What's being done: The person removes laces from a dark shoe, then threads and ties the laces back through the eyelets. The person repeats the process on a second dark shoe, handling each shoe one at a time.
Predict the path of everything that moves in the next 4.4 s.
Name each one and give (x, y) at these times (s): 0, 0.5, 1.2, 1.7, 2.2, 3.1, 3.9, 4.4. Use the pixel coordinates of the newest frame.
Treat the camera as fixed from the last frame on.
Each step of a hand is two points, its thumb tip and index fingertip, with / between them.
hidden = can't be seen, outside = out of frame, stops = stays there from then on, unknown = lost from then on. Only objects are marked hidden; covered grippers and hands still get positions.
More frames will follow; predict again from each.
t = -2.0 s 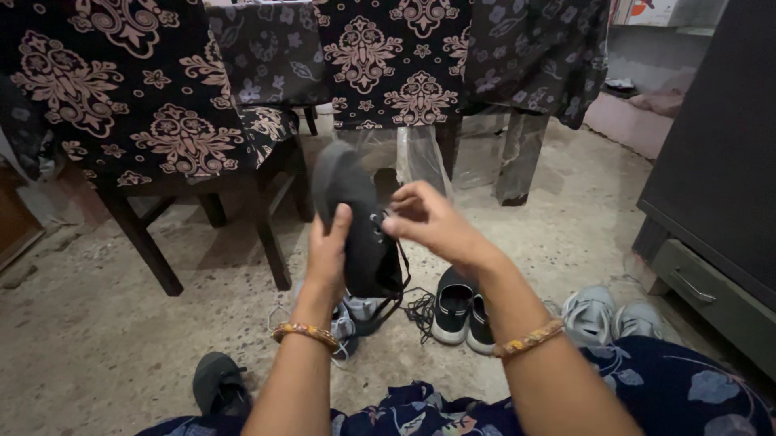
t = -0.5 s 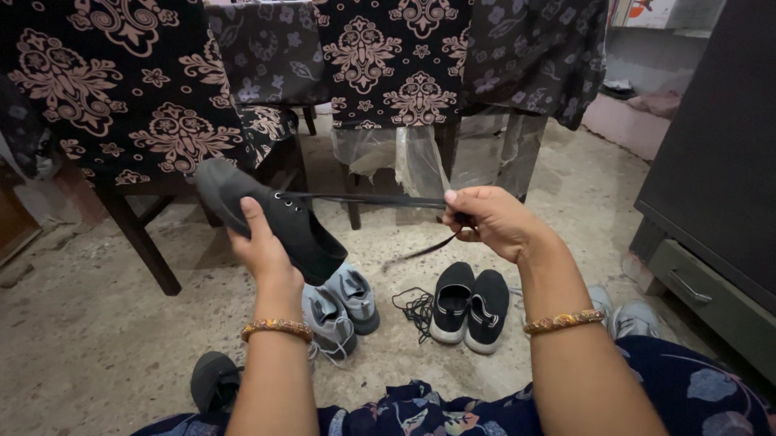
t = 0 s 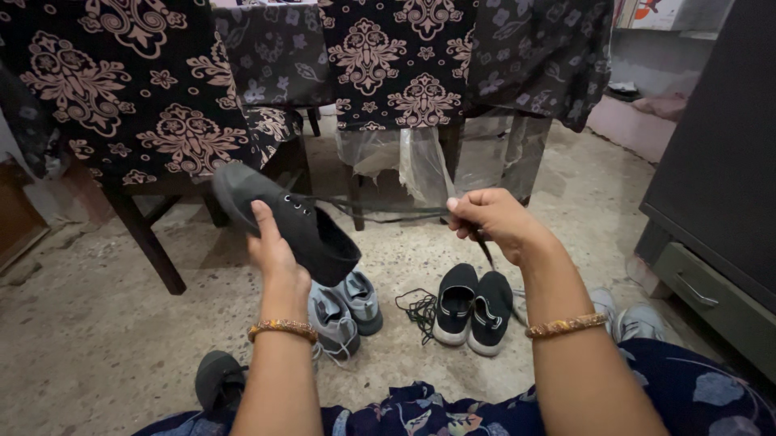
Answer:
black canvas lace-up shoe: (289, 223) (286, 220) (347, 220) (367, 228) (347, 220) (330, 210) (251, 212) (275, 222)
black flat shoelace: (418, 212) (421, 198) (369, 260) (421, 269) (434, 264) (424, 245) (391, 227) (405, 228)
left hand: (255, 204)/(264, 200) (248, 203)/(269, 198) (328, 202)/(337, 195) (364, 212)/(364, 204) (334, 204)/(340, 198) (326, 196)/(313, 183) (215, 199)/(234, 195) (215, 215)/(258, 191)
right hand: (452, 201)/(456, 217) (479, 183)/(477, 197) (396, 226)/(399, 218) (389, 231)/(397, 240) (421, 250)/(432, 252) (408, 232)/(404, 234) (427, 237)/(425, 243) (438, 234)/(437, 239)

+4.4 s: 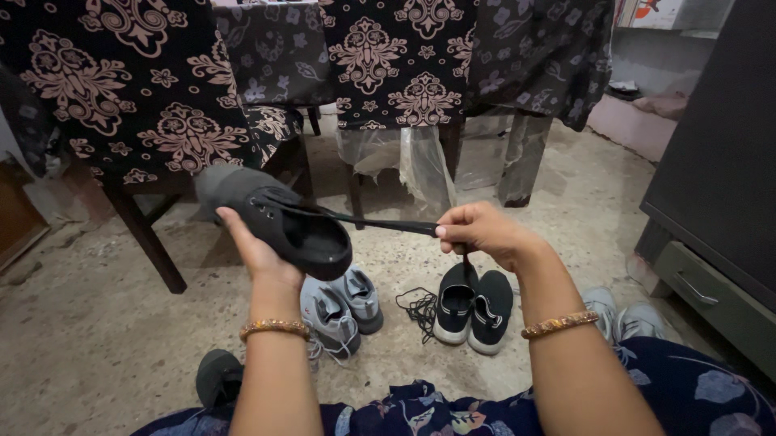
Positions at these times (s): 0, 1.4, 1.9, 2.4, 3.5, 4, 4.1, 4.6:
black canvas lace-up shoe: (276, 220) (359, 231) (346, 229) (364, 240) (402, 211) (413, 203) (406, 203) (356, 207)
black flat shoelace: (406, 226) (439, 213) (452, 192) (436, 228) (439, 260) (439, 297) (427, 297) (412, 259)
left hand: (216, 213)/(259, 190) (323, 199)/(363, 202) (306, 201)/(343, 196) (333, 200)/(381, 213) (385, 213)/(414, 211) (420, 235)/(405, 211) (401, 214)/(389, 206) (312, 195)/(360, 187)
right hand: (439, 232)/(439, 238) (489, 158)/(481, 155) (586, 186)/(578, 176) (504, 169)/(497, 158) (424, 195)/(418, 196) (437, 195)/(424, 217) (428, 201)/(420, 226) (428, 213)/(411, 201)

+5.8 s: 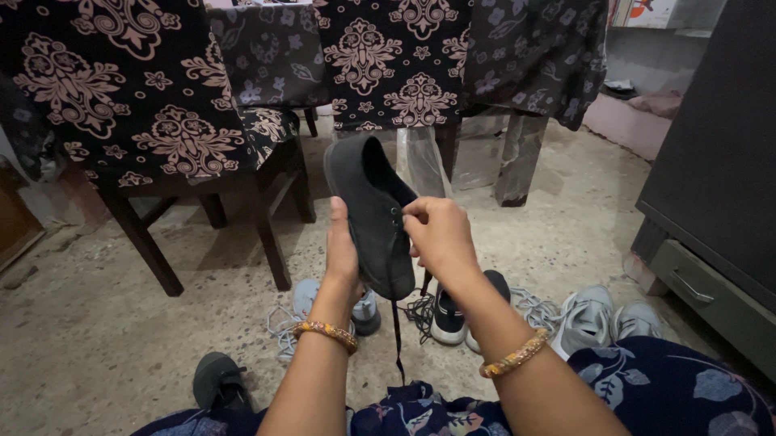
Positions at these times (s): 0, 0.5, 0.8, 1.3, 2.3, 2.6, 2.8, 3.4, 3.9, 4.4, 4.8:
black canvas lace-up shoe: (372, 217) (386, 225) (383, 228) (390, 233) (346, 216) (324, 219) (330, 217) (380, 226) (382, 229) (340, 215) (339, 223)
black flat shoelace: (410, 285) (397, 290) (393, 284) (398, 285) (399, 206) (443, 180) (446, 191) (408, 272) (411, 268) (398, 301) (383, 294)
left hand: (333, 198)/(375, 203) (348, 194)/(394, 209) (344, 195)/(391, 211) (352, 196)/(396, 215) (304, 204)/(346, 192) (279, 216)/(319, 196) (285, 217)/(323, 197) (324, 203)/(377, 193) (338, 205)/(384, 199) (297, 216)/(340, 197) (290, 232)/(325, 210)
right hand: (405, 219)/(402, 214) (409, 232)/(400, 234) (408, 235)/(399, 238) (409, 235)/(397, 237) (486, 148)/(484, 144) (656, 93)/(650, 103) (634, 98)/(631, 108) (415, 213)/(413, 208) (409, 218)/(404, 205) (394, 246)/(380, 242) (373, 254)/(392, 247)

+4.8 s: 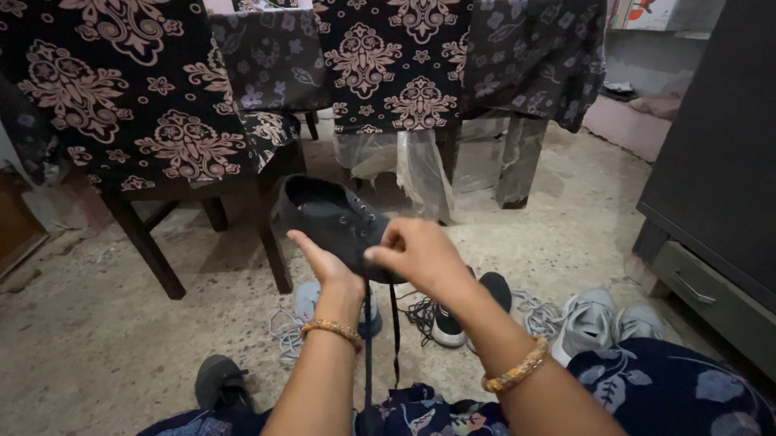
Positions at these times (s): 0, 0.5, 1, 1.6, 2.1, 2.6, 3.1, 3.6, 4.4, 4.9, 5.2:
black canvas lace-up shoe: (338, 226) (331, 229) (315, 241) (357, 232) (368, 230) (357, 218) (362, 215) (376, 213) (377, 217) (366, 216) (380, 216)
black flat shoelace: (382, 297) (398, 217) (423, 203) (410, 287) (417, 288) (415, 282) (413, 278) (420, 281) (417, 282) (408, 285) (408, 285)
left hand: (289, 235)/(324, 213) (273, 240)/(308, 212) (258, 254)/(290, 227) (299, 223)/(349, 203) (327, 219)/(366, 210) (319, 223)/(354, 208) (336, 228)/(348, 194) (357, 240)/(365, 197) (366, 242)/(367, 202) (360, 248)/(358, 208) (376, 252)/(358, 203)
right hand: (372, 256)/(391, 249) (438, 190)/(434, 188) (595, 144)/(587, 133) (404, 203)/(401, 206) (402, 221)/(403, 219) (404, 218)/(406, 219) (410, 214)/(414, 224) (421, 215)/(426, 224) (418, 216)/(424, 230) (409, 217)/(416, 227) (413, 217)/(416, 235)

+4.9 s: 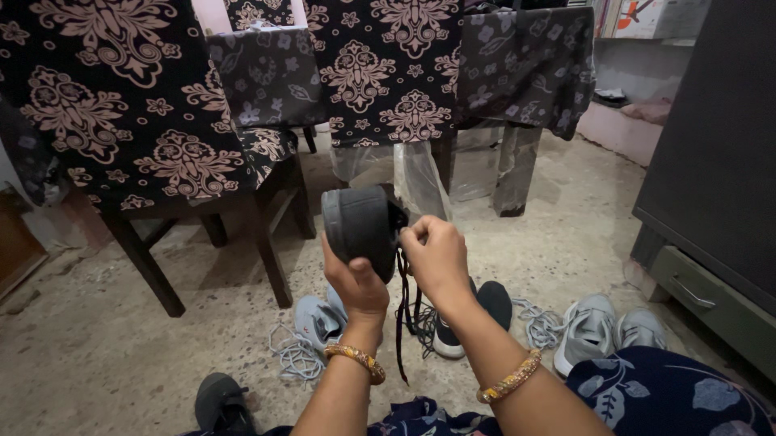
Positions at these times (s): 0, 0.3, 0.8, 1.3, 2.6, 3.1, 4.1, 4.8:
black canvas lace-up shoe: (361, 230) (376, 230) (380, 233) (364, 237) (336, 253) (353, 257) (341, 240) (333, 240)
black flat shoelace: (406, 297) (406, 297) (413, 293) (416, 304) (442, 213) (436, 250) (369, 296) (420, 204)
left hand: (356, 263)/(354, 221) (371, 266)/(354, 217) (376, 267)/(364, 215) (319, 232)/(347, 212) (280, 240)/(320, 224) (293, 235)/(343, 222) (292, 231)/(333, 217) (268, 240)/(304, 214)
right hand: (405, 229)/(413, 238) (410, 229)/(413, 247) (413, 220)/(412, 230) (403, 225)/(401, 216) (627, 179)/(629, 171) (554, 175)/(552, 167) (364, 278)/(381, 272) (511, 168)/(498, 166)

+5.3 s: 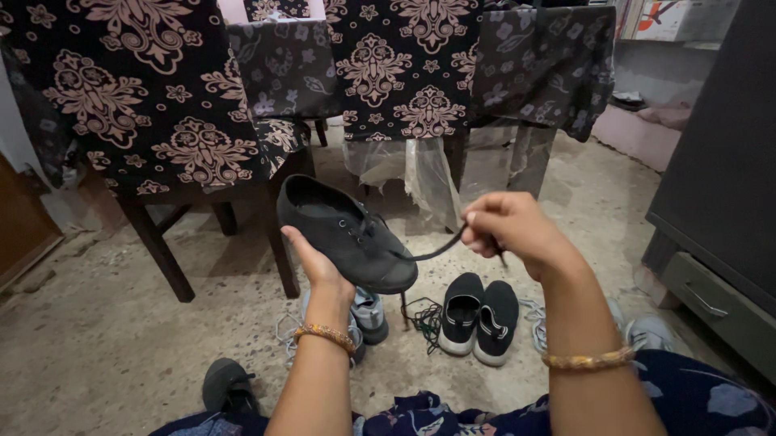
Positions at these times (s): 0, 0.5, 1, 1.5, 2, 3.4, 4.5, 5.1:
black canvas lace-up shoe: (347, 235) (374, 241) (346, 238) (364, 246) (385, 247) (395, 264) (382, 249) (361, 273)
black flat shoelace: (430, 254) (409, 244) (436, 195) (438, 245) (426, 279) (410, 295) (414, 303) (452, 220)
left hand: (282, 229)/(318, 204) (322, 212)/(370, 206) (286, 231)/(319, 210) (310, 222)/(346, 216) (341, 209)/(388, 211) (358, 216)/(400, 238) (339, 214)/(381, 217) (327, 238)/(346, 261)
right hand: (472, 215)/(465, 221) (417, 242)/(419, 230) (566, 155)/(556, 147) (531, 163)/(529, 166) (414, 228)/(414, 229) (410, 251)/(403, 254) (400, 226)/(400, 224) (604, 138)/(578, 157)

